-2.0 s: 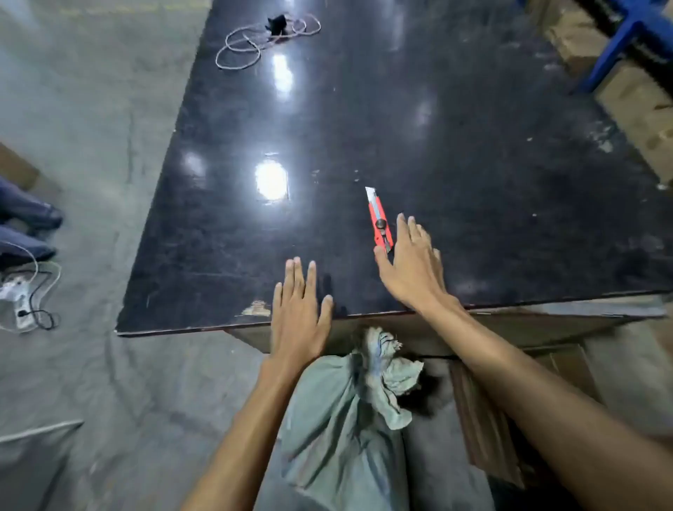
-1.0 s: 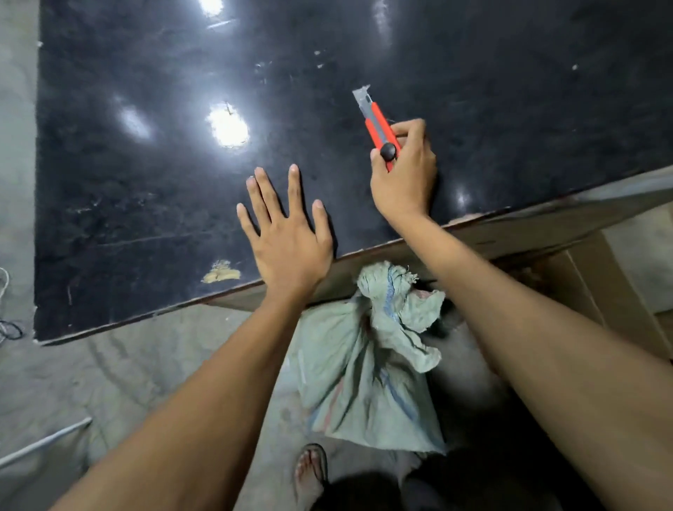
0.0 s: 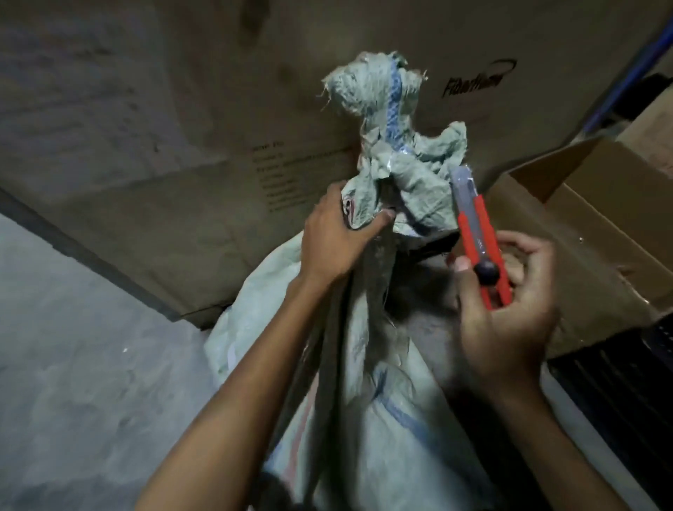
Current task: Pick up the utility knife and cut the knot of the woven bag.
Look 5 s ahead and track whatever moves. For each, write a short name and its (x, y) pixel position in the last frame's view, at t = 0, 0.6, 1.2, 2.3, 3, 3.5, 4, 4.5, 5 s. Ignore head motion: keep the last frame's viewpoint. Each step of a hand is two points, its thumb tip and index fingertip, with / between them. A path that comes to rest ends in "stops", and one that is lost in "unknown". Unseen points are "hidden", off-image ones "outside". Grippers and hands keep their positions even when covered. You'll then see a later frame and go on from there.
red utility knife: (481, 248) (586, 350) (610, 398) outside outside outside outside outside (419, 497)
pale green woven bag: (363, 353) (390, 386) (392, 498) (322, 459) (342, 477) (343, 478) (346, 472) (338, 469) (341, 474)
left hand: (393, 210)/(358, 192) (469, 313)/(435, 266) (481, 398)/(468, 359) (345, 316)/(298, 372) (364, 323)/(342, 371) (361, 328)/(349, 359) (338, 318)/(328, 321) (331, 311)/(306, 360) (330, 309)/(336, 351)
right hand: (459, 257)/(492, 240) (537, 344)/(593, 359) (550, 380)/(605, 379) outside/(403, 447) outside/(436, 459) outside/(431, 505) outside/(421, 467) outside/(421, 492) (375, 505)/(404, 473)

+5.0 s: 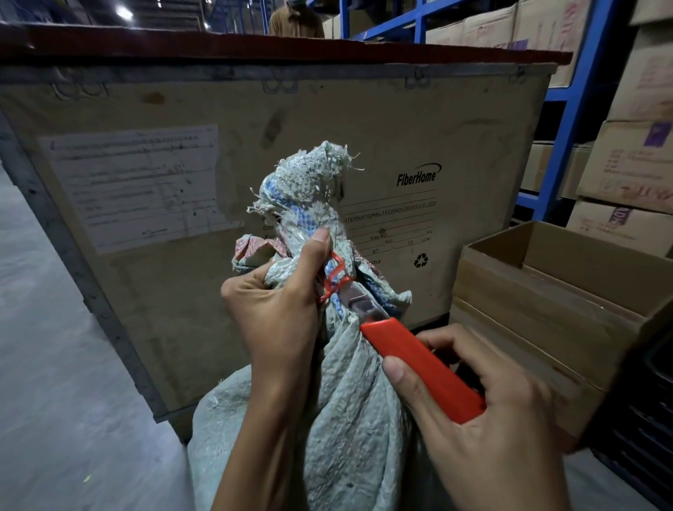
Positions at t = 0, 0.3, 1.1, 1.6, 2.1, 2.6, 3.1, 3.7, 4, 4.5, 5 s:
red utility knife: (414, 360) (418, 361) (452, 359) (430, 352) (438, 356) (549, 269) (527, 302) (546, 300) (544, 296) (529, 258) (462, 298)
pale green woven bag: (347, 406) (345, 407) (359, 413) (360, 399) (358, 407) (386, 427) (438, 439) (443, 427) (448, 411) (404, 393) (393, 391)
left hand: (325, 233)/(332, 275) (328, 239)/(305, 304) (352, 249)/(337, 284) (337, 235)/(329, 302) (345, 247)/(323, 298) (384, 307)/(363, 343) (453, 291)/(420, 327) (426, 306)/(434, 274) (460, 290)/(459, 321) (407, 272)/(445, 297) (377, 253)/(420, 266)
right hand: (376, 367)/(402, 362) (386, 364)/(405, 350) (426, 370)/(430, 341) (394, 362)/(403, 339) (414, 359)/(423, 339) (521, 271)/(545, 260) (490, 283)/(472, 278) (497, 295)/(472, 286) (496, 287)/(474, 295) (506, 229)/(451, 256) (457, 288)/(453, 273)

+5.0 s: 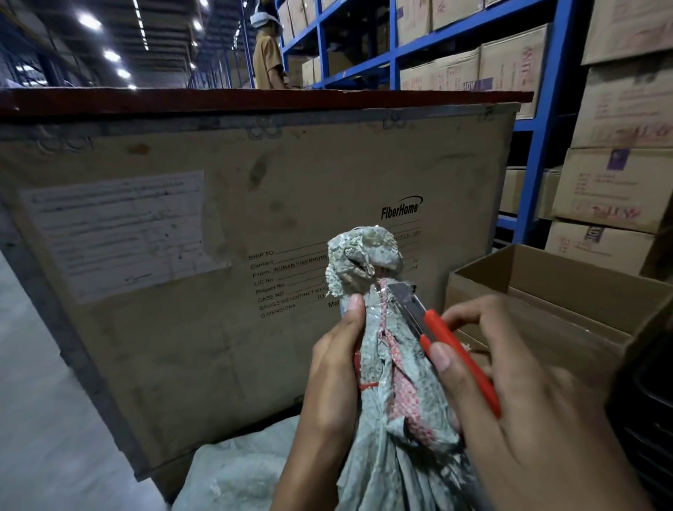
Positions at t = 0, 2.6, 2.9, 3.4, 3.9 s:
red utility knife: (450, 350) (429, 408) (478, 354) (518, 330) (515, 334)
pale green woven bag: (389, 443) (322, 470) (386, 474) (408, 487) (389, 476)
left hand: (365, 298)/(408, 307) (257, 273)/(289, 353) (374, 295)/(444, 338) (416, 394)/(385, 393) (391, 325)/(379, 343)
right hand: (445, 342)/(440, 323) (394, 405)/(393, 398) (399, 352)/(416, 362) (472, 339)/(481, 369) (473, 332)/(474, 354)

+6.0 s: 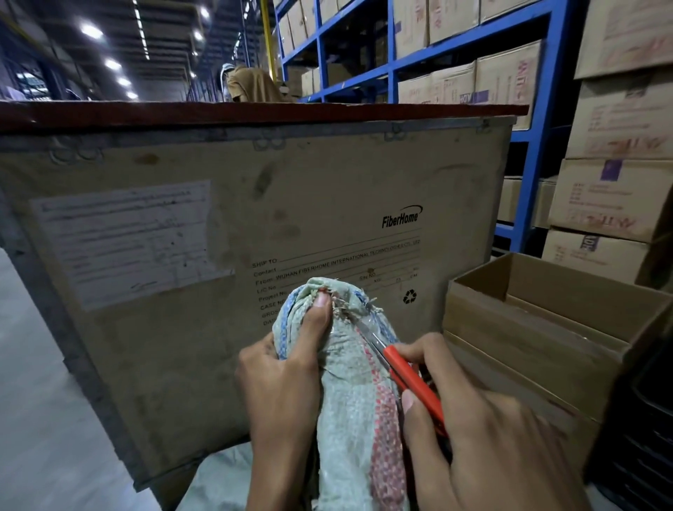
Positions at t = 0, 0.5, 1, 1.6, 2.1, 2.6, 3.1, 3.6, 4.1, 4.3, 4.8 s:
red utility knife: hidden hidden (485, 399) (539, 383) (541, 394) (436, 415) (447, 416) (562, 399) (443, 431) (374, 455) (429, 461)
pale green woven bag: (347, 437) (326, 450) (331, 460) (389, 481) (379, 500) (351, 465) (347, 479) (393, 452) (351, 455) (319, 487) outside
left hand: (328, 294)/(324, 356) (319, 298)/(327, 327) (295, 289)/(332, 332) (366, 411)/(363, 370) (287, 390)/(263, 401) (327, 343)/(319, 333) (317, 335)/(282, 327) (303, 296)/(285, 391) (320, 313)/(350, 327) (292, 349)/(305, 350) (380, 378)/(384, 386)

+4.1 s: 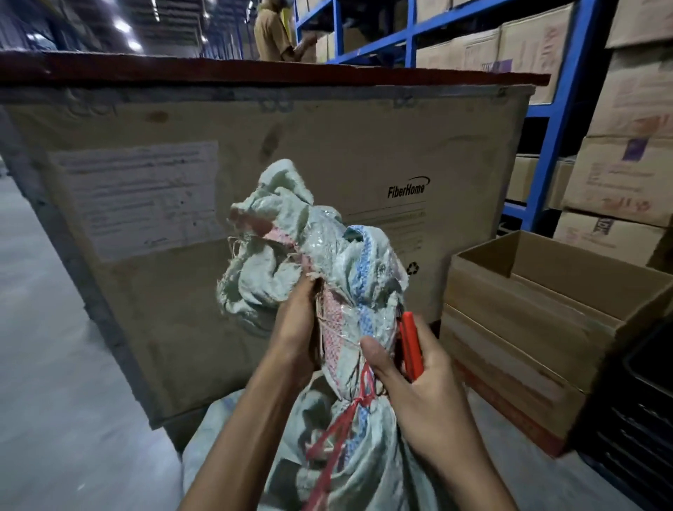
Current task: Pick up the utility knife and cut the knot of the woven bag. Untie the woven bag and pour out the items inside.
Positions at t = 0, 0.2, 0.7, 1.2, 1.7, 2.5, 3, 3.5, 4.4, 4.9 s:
red utility knife: (411, 346) (359, 367) (410, 367) (383, 367) (391, 390) (374, 378) (398, 359) outside outside outside
pale green woven bag: (342, 395) (312, 422) (342, 473) (331, 439) (327, 436) (322, 428) (330, 440) (363, 503) (372, 445) (348, 420)
left hand: (320, 270)/(349, 286) (293, 304)/(306, 307) (373, 331)/(378, 342) (312, 290)/(285, 310) (304, 286)/(283, 322) (269, 286)/(254, 317) (294, 301)/(277, 328) (416, 363)/(358, 341) (410, 376)/(373, 340) (332, 311)/(342, 334)
right hand: (367, 335)/(381, 319) (322, 365)/(338, 329) (381, 342)/(386, 341) (378, 343)/(385, 345) (358, 387)/(387, 362) (337, 381)/(369, 367) (388, 336)/(406, 333) outside (426, 290)/(421, 295) (440, 273)/(402, 263)

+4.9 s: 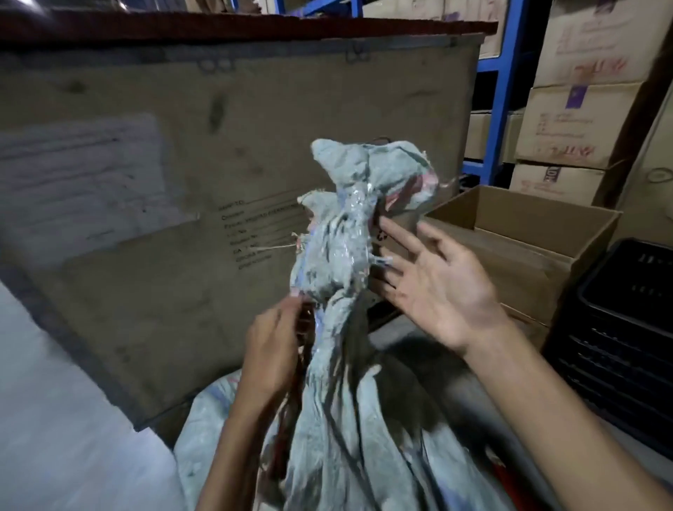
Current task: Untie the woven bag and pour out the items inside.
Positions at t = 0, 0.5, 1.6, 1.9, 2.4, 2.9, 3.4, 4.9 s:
pale green woven bag: (336, 385) (353, 374) (364, 399) (362, 405) (372, 410) (374, 393) (365, 423) hidden
left hand: (307, 281)/(321, 304) (306, 290)/(322, 276) (262, 326)/(256, 312) (297, 294)/(302, 297) (273, 279)/(275, 304) (235, 257)/(270, 253) (287, 312)/(255, 300) unknown
right hand: (410, 229)/(372, 225) (368, 277)/(357, 298) (448, 276)/(456, 271) (383, 274)/(404, 204) (422, 258)/(417, 262) (445, 239)/(436, 255) (465, 269)/(454, 292) unknown

